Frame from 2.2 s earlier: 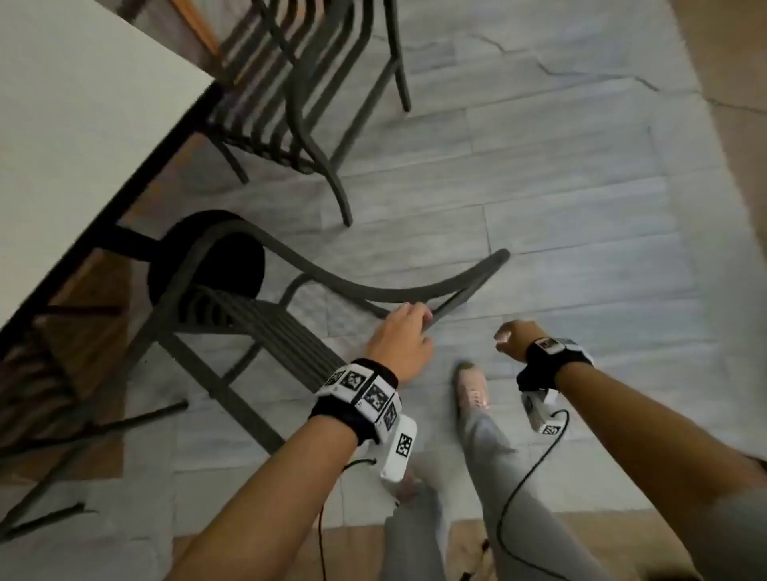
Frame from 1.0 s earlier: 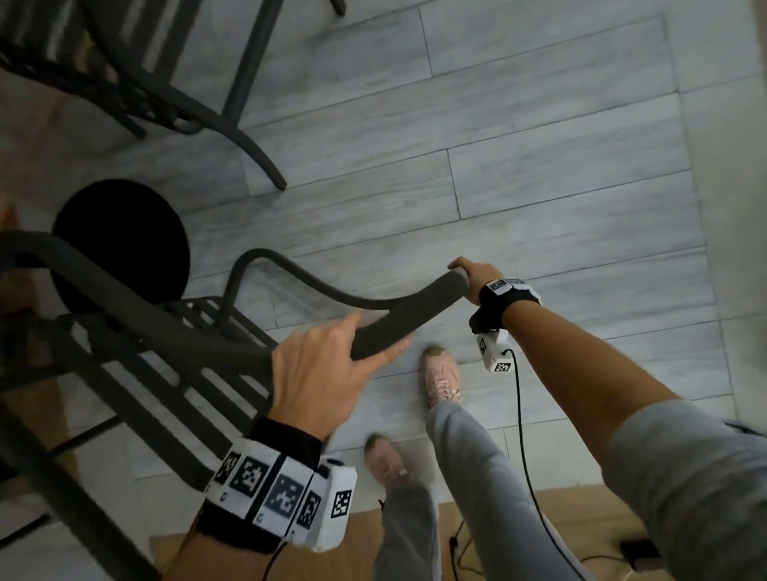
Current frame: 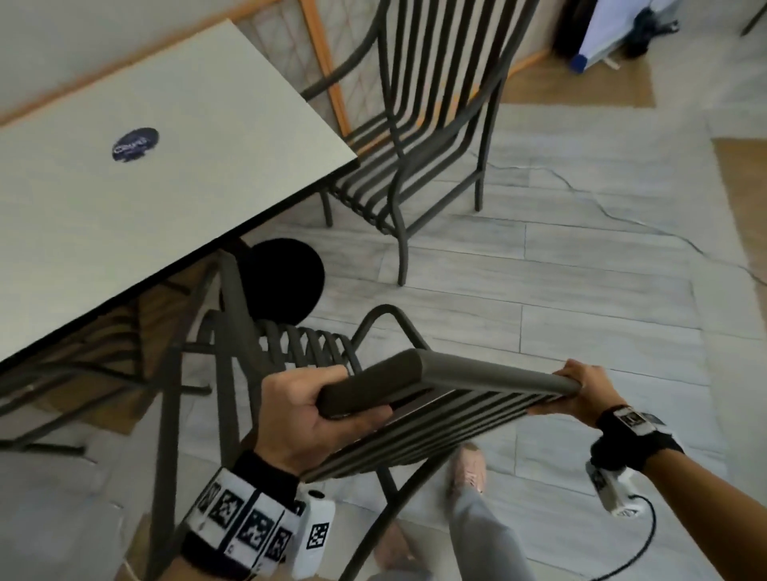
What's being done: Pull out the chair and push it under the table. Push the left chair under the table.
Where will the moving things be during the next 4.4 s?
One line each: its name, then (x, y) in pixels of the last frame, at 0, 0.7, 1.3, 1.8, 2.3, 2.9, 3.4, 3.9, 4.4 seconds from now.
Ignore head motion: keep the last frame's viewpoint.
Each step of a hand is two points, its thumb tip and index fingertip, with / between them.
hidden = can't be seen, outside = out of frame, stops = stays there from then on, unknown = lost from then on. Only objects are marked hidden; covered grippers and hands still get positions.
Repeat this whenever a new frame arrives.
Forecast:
dark slatted metal armchair: (348, 401) (262, 439) (252, 424) (269, 450) (279, 445) (270, 411) (245, 358) (245, 337) (196, 356)
left hand: (383, 404)/(355, 394) outside outside outside outside outside/(187, 568) (125, 487)/(150, 462) (124, 465)/(147, 439) outside
right hand: (533, 417)/(551, 399) (438, 439)/(464, 407) (306, 450)/(334, 428) (401, 487)/(386, 481) (366, 493)/(356, 473) (335, 452)/(333, 452) (285, 375)/(292, 370) (271, 373)/(273, 358) outside

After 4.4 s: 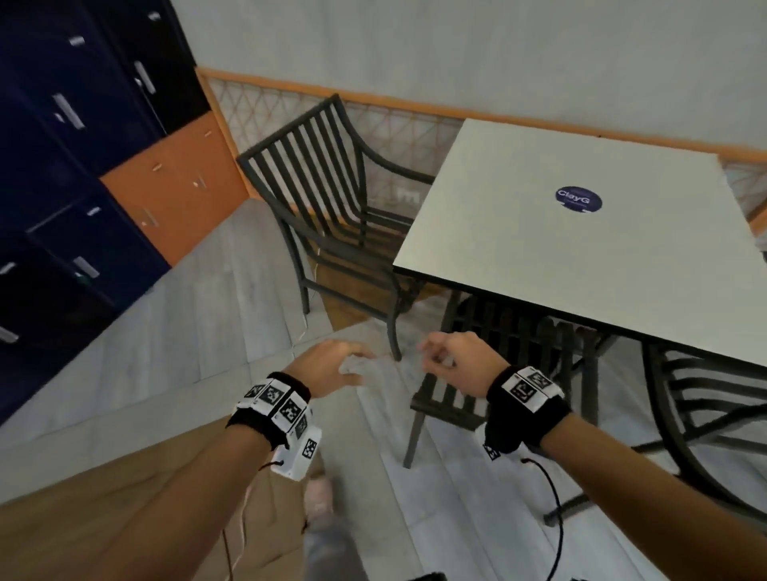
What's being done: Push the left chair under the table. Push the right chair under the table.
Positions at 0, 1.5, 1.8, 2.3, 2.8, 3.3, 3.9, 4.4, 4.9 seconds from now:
dark slatted metal armchair: (342, 216) (331, 181) (334, 178) (335, 177) (328, 156) (362, 175) hidden hidden hidden
left hand: (363, 379)/(371, 355) (312, 239)/(322, 234) (328, 235)/(335, 234) (327, 242)/(334, 240) (327, 241)/(338, 239) (474, 274)/(480, 292) outside outside outside
right hand: (422, 363)/(419, 357) (361, 258)/(360, 252) (374, 256)/(372, 248) (375, 263)/(371, 255) (348, 250)/(356, 246) (562, 325)/(561, 324) outside outside outside

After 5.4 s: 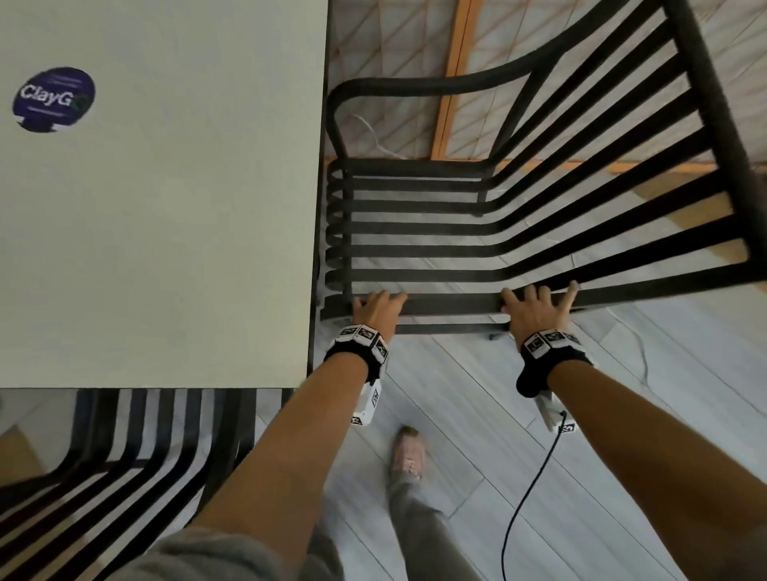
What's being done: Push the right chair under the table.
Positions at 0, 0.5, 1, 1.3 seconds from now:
left hand: (386, 313)/(403, 295) (371, 314)/(391, 294) (369, 326)/(384, 293) (379, 366)/(395, 323)
right hand: (505, 309)/(507, 295) (490, 306)/(491, 293) (486, 306)/(489, 288) (473, 331)/(474, 300)

